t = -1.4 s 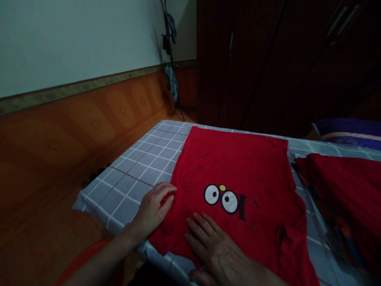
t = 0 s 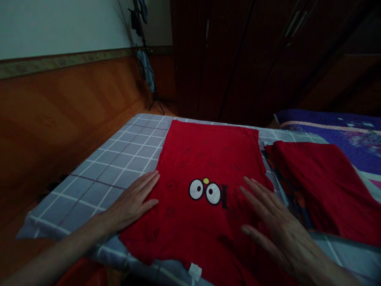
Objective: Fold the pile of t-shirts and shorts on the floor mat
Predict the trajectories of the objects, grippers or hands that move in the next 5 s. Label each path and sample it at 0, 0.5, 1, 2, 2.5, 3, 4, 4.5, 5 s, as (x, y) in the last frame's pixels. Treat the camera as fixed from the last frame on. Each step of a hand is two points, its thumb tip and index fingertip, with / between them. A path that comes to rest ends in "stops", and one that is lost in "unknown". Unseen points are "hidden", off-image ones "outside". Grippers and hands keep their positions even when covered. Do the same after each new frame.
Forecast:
red t-shirt with cartoon eyes print: (208, 184) (208, 184) (208, 184) (207, 188) (208, 186) (208, 184) (207, 159) (206, 162) (205, 164)
left hand: (156, 200)/(161, 176) (154, 208)/(164, 191) (134, 245)/(150, 239) (131, 224)/(152, 225) unknown
right hand: (243, 225)/(239, 189) (262, 236)/(261, 206) outside/(260, 269) outside/(281, 276) unknown

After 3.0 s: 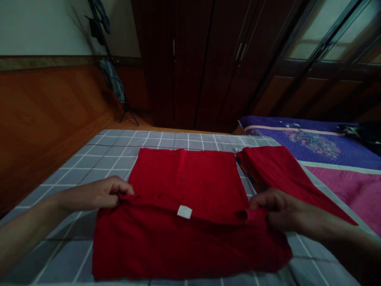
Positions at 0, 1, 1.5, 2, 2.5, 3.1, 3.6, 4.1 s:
red t-shirt with cartoon eyes print: (189, 214) (187, 176) stops
left hand: (113, 202)/(126, 205) (154, 149)/(156, 148) (156, 151)/(157, 149) (154, 150)/(155, 149) (151, 152)/(148, 152) (157, 145)/(158, 143) (172, 163)/(175, 151) (179, 186)/(182, 169)
right hand: (267, 228)/(253, 226) (217, 156)/(216, 156) (218, 156)/(217, 157) (220, 154)/(218, 156) (219, 155)/(219, 155) (219, 152)/(219, 148) (208, 159)/(208, 148) (184, 185)/(187, 167)

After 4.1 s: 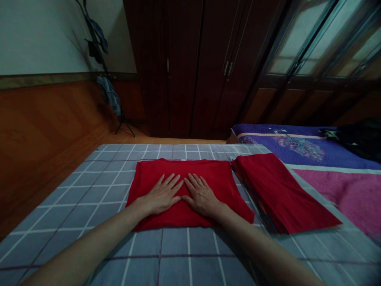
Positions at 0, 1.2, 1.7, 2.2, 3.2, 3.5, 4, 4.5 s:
left hand: (180, 198)/(182, 181) (134, 218)/(122, 224) (131, 214)/(129, 208) (126, 217)/(124, 208) (153, 225)/(156, 210) (154, 229)/(159, 207) (192, 208)/(193, 187) (151, 199)/(145, 179)
right hand: (185, 196)/(186, 178) (236, 202)/(240, 194) (236, 204)/(239, 194) unknown

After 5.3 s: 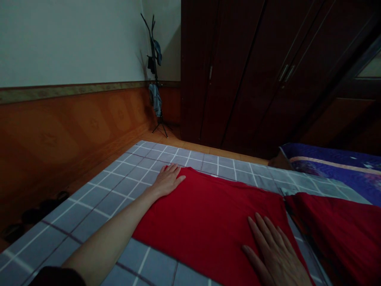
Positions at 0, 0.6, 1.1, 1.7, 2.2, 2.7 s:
left hand: (184, 176)/(181, 169) (181, 175)/(181, 166) (182, 178)/(178, 167) (181, 177)/(177, 165) (177, 177)/(175, 164) (194, 214)/(197, 189)

